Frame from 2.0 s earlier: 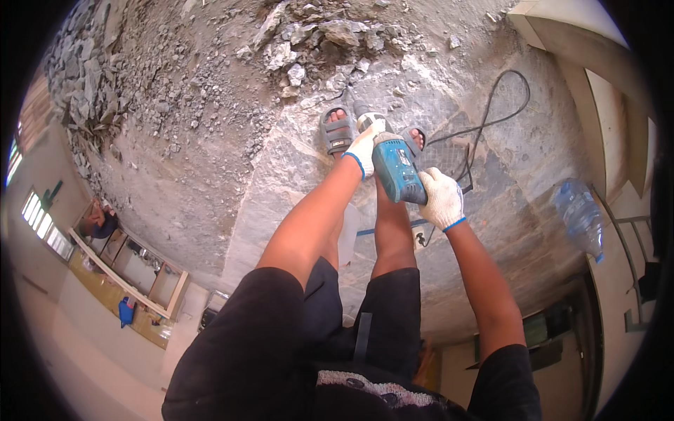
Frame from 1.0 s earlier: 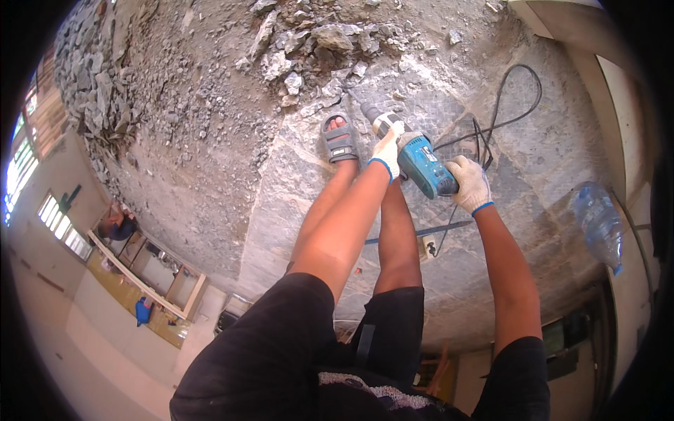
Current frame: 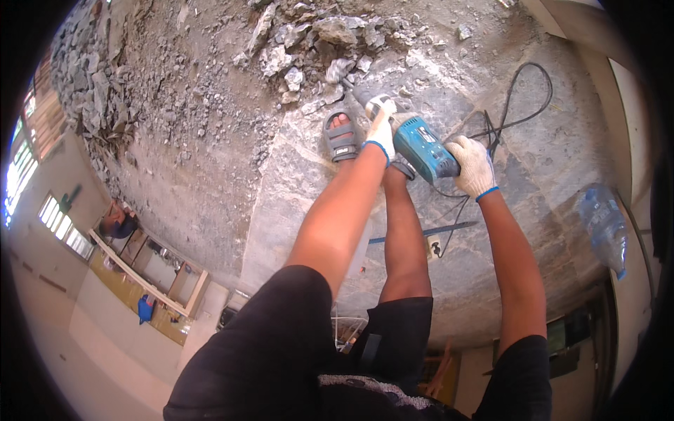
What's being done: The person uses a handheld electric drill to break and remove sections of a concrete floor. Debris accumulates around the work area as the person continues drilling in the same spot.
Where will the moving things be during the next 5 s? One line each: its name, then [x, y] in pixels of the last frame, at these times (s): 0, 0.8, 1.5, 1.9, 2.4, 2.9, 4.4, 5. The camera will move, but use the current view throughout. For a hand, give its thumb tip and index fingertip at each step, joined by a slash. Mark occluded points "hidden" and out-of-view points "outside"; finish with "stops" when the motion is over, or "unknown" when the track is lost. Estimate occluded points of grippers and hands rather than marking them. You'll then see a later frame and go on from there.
blue electric hammer drill: [419, 145] [359, 182] [359, 166] [335, 167] [286, 152] [339, 177] [374, 178] [361, 172]
left hand: [389, 101]/[397, 104] [345, 133]/[363, 138] [347, 117]/[367, 127] [339, 117]/[350, 130] [287, 85]/[309, 97] [340, 128]/[356, 138] [367, 135]/[392, 147] [359, 139]/[373, 142]
right hand: [453, 163]/[446, 148] [398, 222]/[390, 203] [389, 199]/[384, 183] [365, 207]/[361, 193] [322, 204]/[316, 184] [367, 219]/[363, 202] [399, 214]/[400, 204] [381, 211]/[384, 204]

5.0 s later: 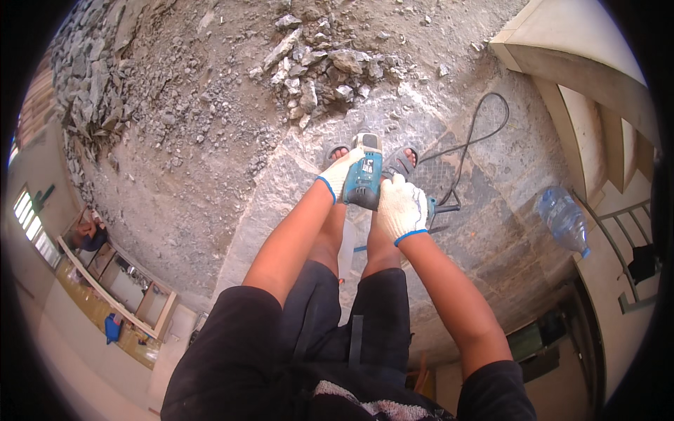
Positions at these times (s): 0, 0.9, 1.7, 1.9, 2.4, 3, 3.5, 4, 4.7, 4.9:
blue electric hammer drill: [364, 174] [369, 168] [371, 173] [373, 168] [376, 162] [402, 166] [366, 165] [405, 177] [414, 162] [413, 166]
left hand: [358, 150]/[368, 154] [367, 143]/[377, 147] [363, 144]/[375, 148] [363, 142]/[377, 145] [373, 138]/[383, 145] [388, 133]/[404, 143] [349, 129]/[370, 137] [395, 134]/[415, 149] [401, 135]/[416, 140] [402, 141]/[416, 145]
right hand: [387, 198]/[389, 194] [393, 192]/[394, 187] [391, 196]/[393, 191] [393, 193]/[394, 187] [396, 190]/[395, 178] [427, 190]/[423, 176] [397, 189]/[393, 175] [429, 213]/[430, 200] [442, 189]/[441, 181] [442, 193]/[440, 186]

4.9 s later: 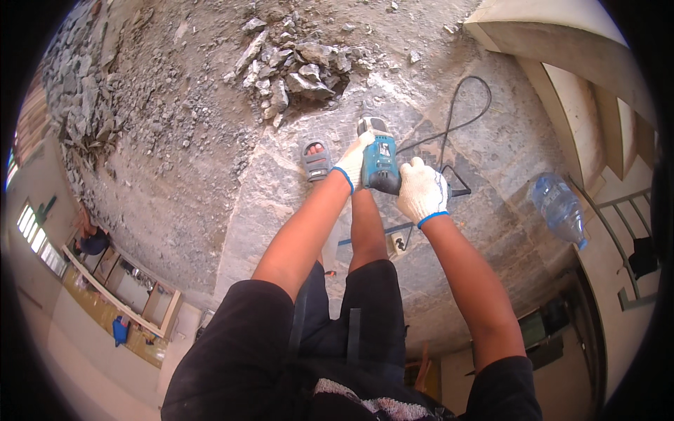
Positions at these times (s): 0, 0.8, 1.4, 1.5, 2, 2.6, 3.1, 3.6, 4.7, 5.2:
blue electric hammer drill: [380, 159] [396, 162] [410, 158] [410, 158] [407, 158] [396, 155] [410, 170] [381, 153] [373, 139] [377, 143]
left hand: [370, 134]/[385, 137] [382, 136]/[395, 139] [392, 132]/[405, 134] [393, 133]/[405, 135] [390, 134]/[404, 137] [382, 132]/[395, 135] [395, 144]/[404, 147] [357, 124]/[372, 122] [361, 109]/[378, 121] [380, 138]/[360, 117]
right hand: [408, 186]/[407, 179] [424, 187]/[421, 178] [441, 174]/[436, 167] [441, 173]/[436, 167] [440, 176]/[436, 170] [428, 175]/[425, 170] [441, 201]/[436, 187] [413, 176]/[409, 167] [397, 163]/[398, 152] [401, 166]/[399, 154]

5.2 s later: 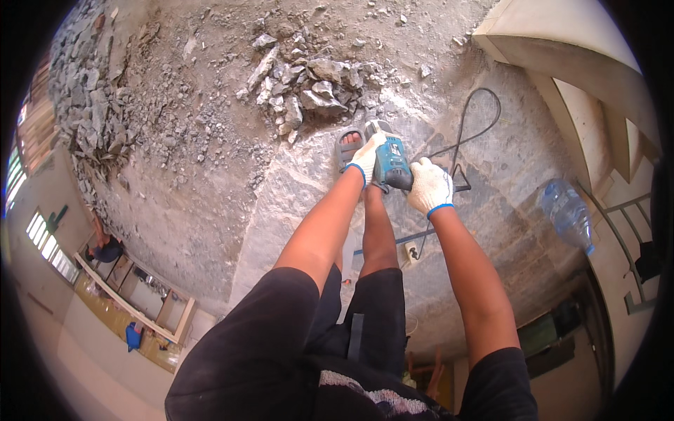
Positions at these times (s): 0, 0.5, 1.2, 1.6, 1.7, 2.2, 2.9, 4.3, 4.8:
blue electric hammer drill: [391, 159] [380, 170] [403, 168] [410, 161] [407, 159] [411, 158] [403, 160] [401, 163] [404, 172]
left hand: [393, 152]/[372, 131] [365, 147]/[371, 150] [395, 151]/[371, 135] [398, 134]/[401, 136] [400, 137]/[403, 136] [405, 129]/[404, 138] [399, 138]/[394, 139] [394, 142]/[384, 140] [403, 136]/[410, 144]
right hand: [414, 184]/[413, 172] [406, 198]/[403, 187] [423, 204]/[425, 190] [432, 197]/[434, 184] [429, 195]/[431, 183] [430, 192]/[432, 180] [421, 196]/[426, 184] [419, 198]/[422, 188] [415, 207]/[419, 196]

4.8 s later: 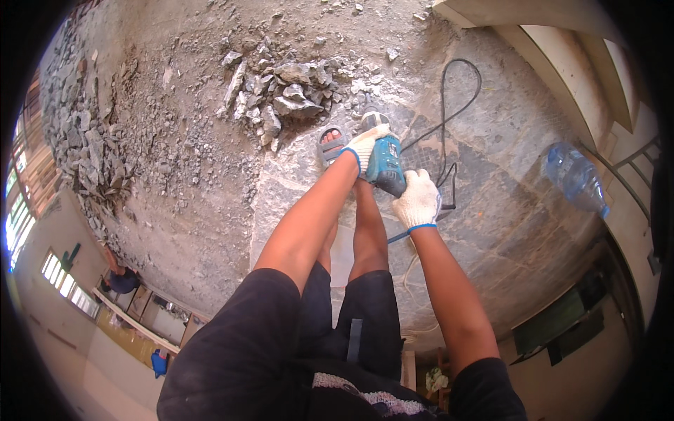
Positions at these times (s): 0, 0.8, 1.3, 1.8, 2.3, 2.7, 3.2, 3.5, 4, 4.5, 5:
blue electric hammer drill: [385, 160] [389, 154] [387, 169] [376, 167] [365, 159] [364, 166] [361, 159] [364, 166] [374, 152] [365, 135] [361, 169]
left hand: [380, 123]/[391, 131] [396, 122]/[403, 127] [380, 133]/[395, 137] [366, 135]/[385, 140] [357, 130]/[376, 134] [349, 134]/[365, 132] [353, 129]/[367, 135] [357, 138]/[352, 128] [371, 116]/[381, 127] [365, 98]/[375, 109] [346, 125]/[364, 129]
right hand: [401, 195]/[404, 182] [403, 193]/[407, 177] [416, 201]/[412, 184] [405, 197]/[402, 185] [391, 184]/[393, 180] [385, 189]/[387, 186] [383, 185]/[385, 179] [384, 194]/[385, 185] [395, 180]/[397, 167] [387, 171]/[389, 155] [384, 198]/[384, 186]

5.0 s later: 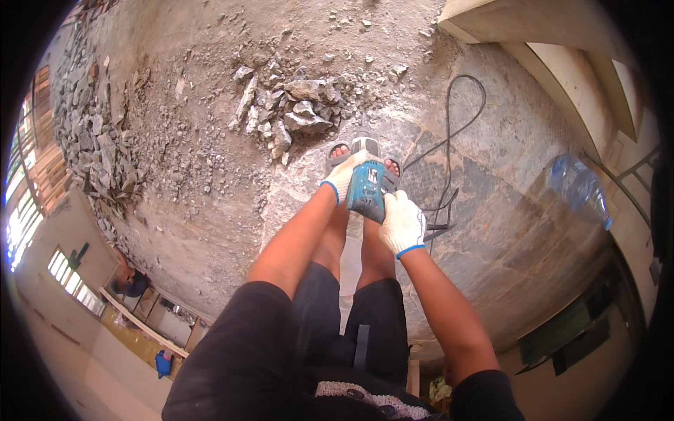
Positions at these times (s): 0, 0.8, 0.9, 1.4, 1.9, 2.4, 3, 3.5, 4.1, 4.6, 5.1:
blue electric hammer drill: [368, 185] [365, 198] [366, 201] [369, 186] [372, 177] [374, 179] [383, 165] [340, 184] [353, 183] [362, 210] [368, 205]
left hand: [354, 142]/[371, 146] [356, 164]/[369, 166] [356, 166]/[370, 167] [362, 155]/[374, 158] [364, 153]/[371, 153] [358, 154]/[363, 146] [382, 129]/[391, 133] [339, 153]/[348, 154] [349, 152]/[358, 154] [356, 178]/[371, 177] [355, 181]/[372, 181]
right hand: [388, 214]/[388, 203] [396, 222]/[390, 208] [396, 227]/[391, 213] [394, 214]/[394, 203] [400, 205]/[397, 195] [395, 206]/[397, 198] [402, 208]/[402, 192] [370, 207]/[365, 198] [380, 208]/[377, 198] [390, 236]/[386, 226] [395, 222]/[393, 218]

